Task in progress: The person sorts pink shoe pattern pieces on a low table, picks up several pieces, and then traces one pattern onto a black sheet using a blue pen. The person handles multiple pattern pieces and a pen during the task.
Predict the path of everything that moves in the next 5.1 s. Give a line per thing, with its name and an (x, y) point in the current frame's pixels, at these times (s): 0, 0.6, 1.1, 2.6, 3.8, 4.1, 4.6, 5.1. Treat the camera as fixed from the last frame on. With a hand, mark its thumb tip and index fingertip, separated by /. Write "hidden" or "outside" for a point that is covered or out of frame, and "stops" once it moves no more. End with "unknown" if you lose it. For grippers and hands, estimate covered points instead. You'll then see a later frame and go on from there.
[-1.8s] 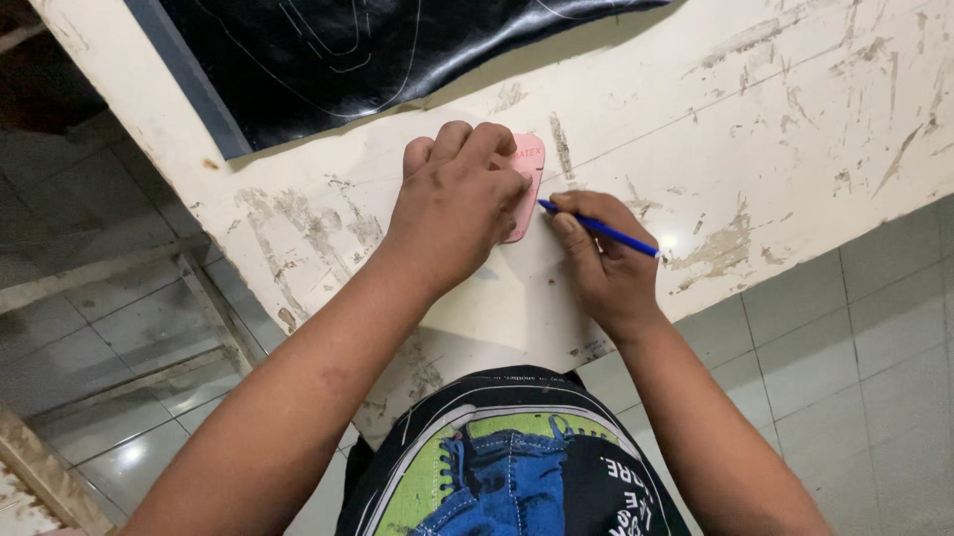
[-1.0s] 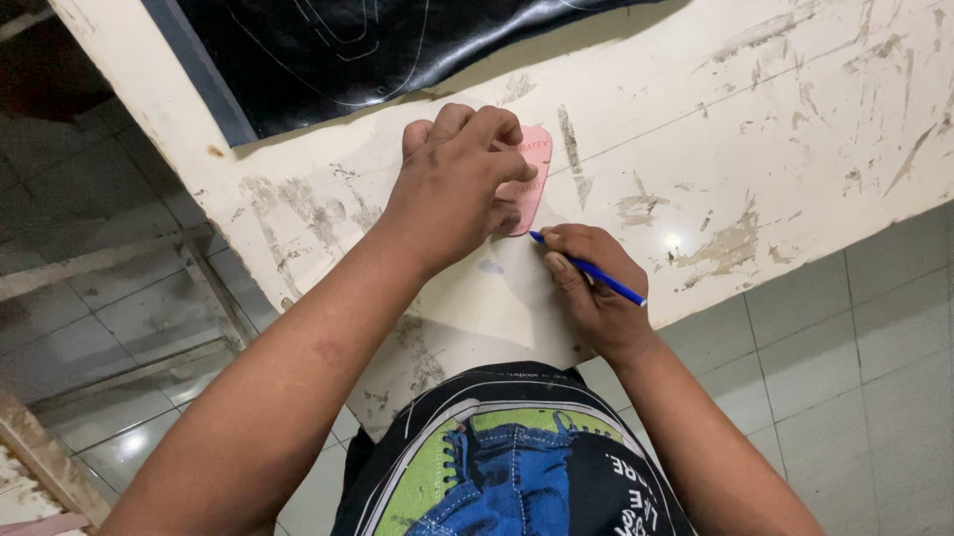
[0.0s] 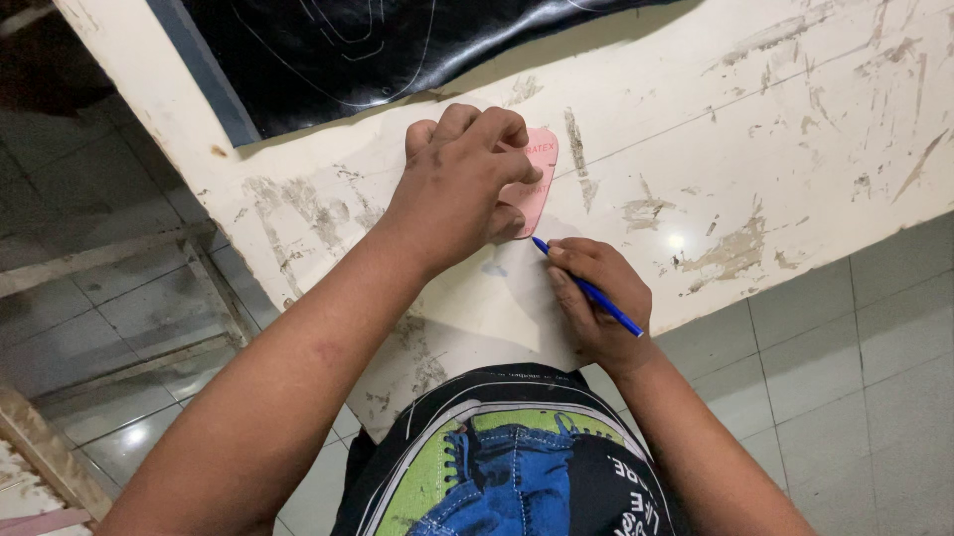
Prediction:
blue pen: (589, 289) (582, 291) (583, 291) (649, 208) (495, 175) (486, 188) (499, 151) (543, 133)
pink notched pattern piece with writing: (535, 180) (536, 180) (535, 180) (522, 165) (536, 140) (537, 142) (526, 153) (514, 164)
left hand: (514, 225)/(532, 185) (513, 229)/(530, 187) (516, 233)/(531, 188) (547, 238)/(541, 196) (569, 267)/(573, 227) (563, 281)/(587, 236) (568, 268)/(570, 225) (558, 258)/(555, 219)
right hand: (553, 270)/(555, 254) (546, 275)/(548, 258) (549, 274)/(551, 257) (588, 195)/(606, 167) (488, 211)/(509, 203) (485, 221)/(508, 206) (487, 187)/(492, 170) (507, 157)/(510, 144)

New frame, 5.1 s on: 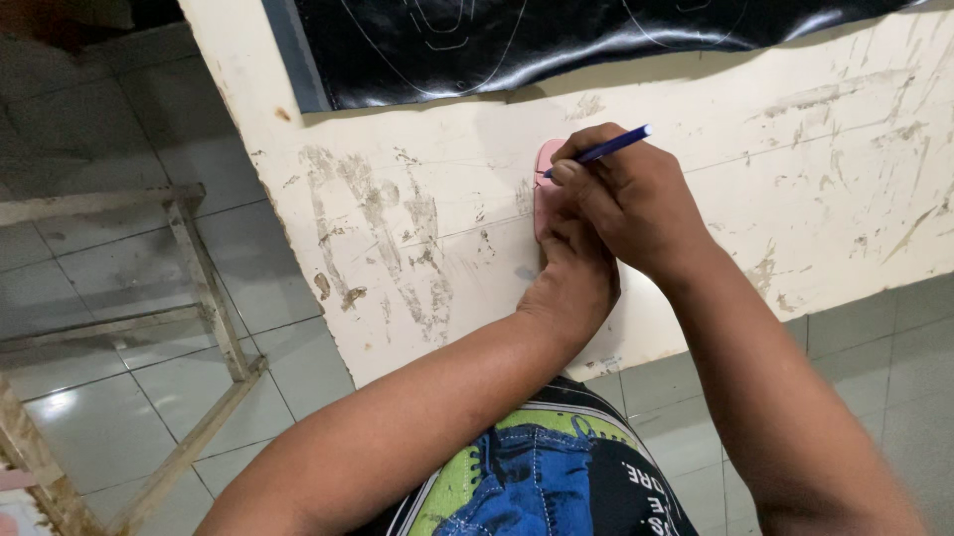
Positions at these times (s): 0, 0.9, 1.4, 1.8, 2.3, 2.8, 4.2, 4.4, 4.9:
blue pen: (599, 150) (590, 181) (594, 173) (584, 175) (696, 133) (626, 145) (469, 279) (372, 328) outside
pink notched pattern piece with writing: (547, 176) (553, 165) (554, 166) (550, 163) (566, 181) (564, 179) (433, 338) (364, 363) (91, 435)
pink rounded pattern piece: hidden hidden hidden hidden hidden hidden (467, 360) (396, 400) (84, 468)
left hand: (576, 273)/(578, 234) (578, 282)/(581, 245) (579, 280)/(582, 242) (578, 277)/(580, 243) (571, 255)/(573, 215) (553, 252)/(563, 219) (417, 366)/(434, 351) (355, 392)/(377, 367) (93, 457)/(124, 433)
right hand: (561, 167)/(565, 156) (550, 190)/(556, 172) (550, 189)/(559, 170) (545, 186)/(556, 168) (659, 147)/(652, 130) (618, 175)/(602, 153) (479, 271)/(466, 255) (403, 305)/(388, 293) (89, 395)/(81, 376)

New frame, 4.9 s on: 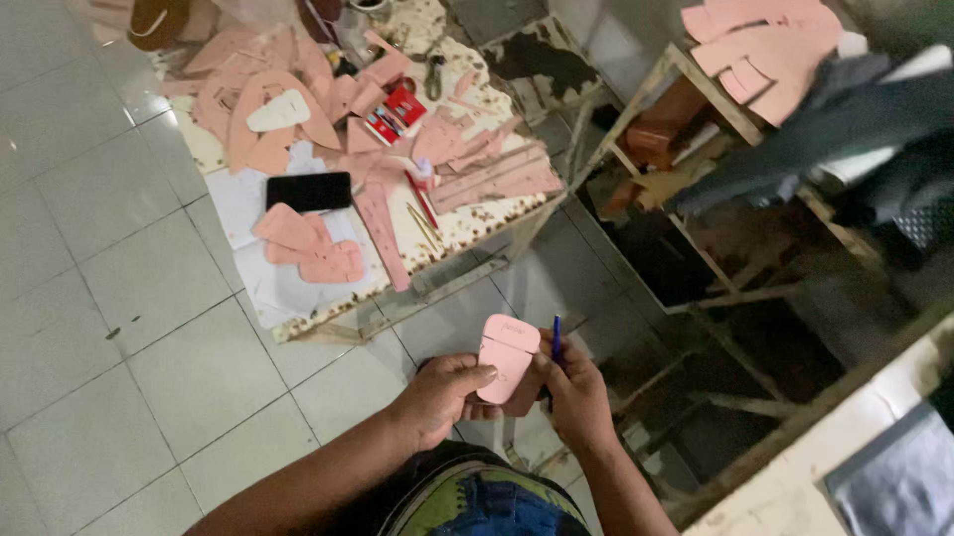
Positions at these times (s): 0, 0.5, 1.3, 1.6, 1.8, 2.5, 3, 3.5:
blue pen: (556, 342) (547, 203) (465, 123) (442, 132) (446, 123) (452, 110) stops
pink notched pattern piece with writing: (505, 357) (474, 227) (471, 230) (510, 232) (524, 208) (500, 211) (521, 218) (479, 159)
pink rounded pattern piece: (528, 387) (522, 236) (486, 138) (467, 144) stops
left hand: (491, 365)/(505, 375) (459, 240)/(475, 247) (485, 241)/(496, 248) (524, 232)/(526, 229) (537, 207)/(536, 205) (511, 214)/(512, 210) (526, 222)/(530, 223) (492, 152)/(487, 153)
right hand: (542, 356)/(537, 337) (541, 230)/(535, 220) (479, 147)/(461, 146) (459, 143)/(443, 152) (456, 129)/(444, 138) (537, 11)/(530, 13) (427, 71)/(399, 69) (398, 81)/(380, 85)

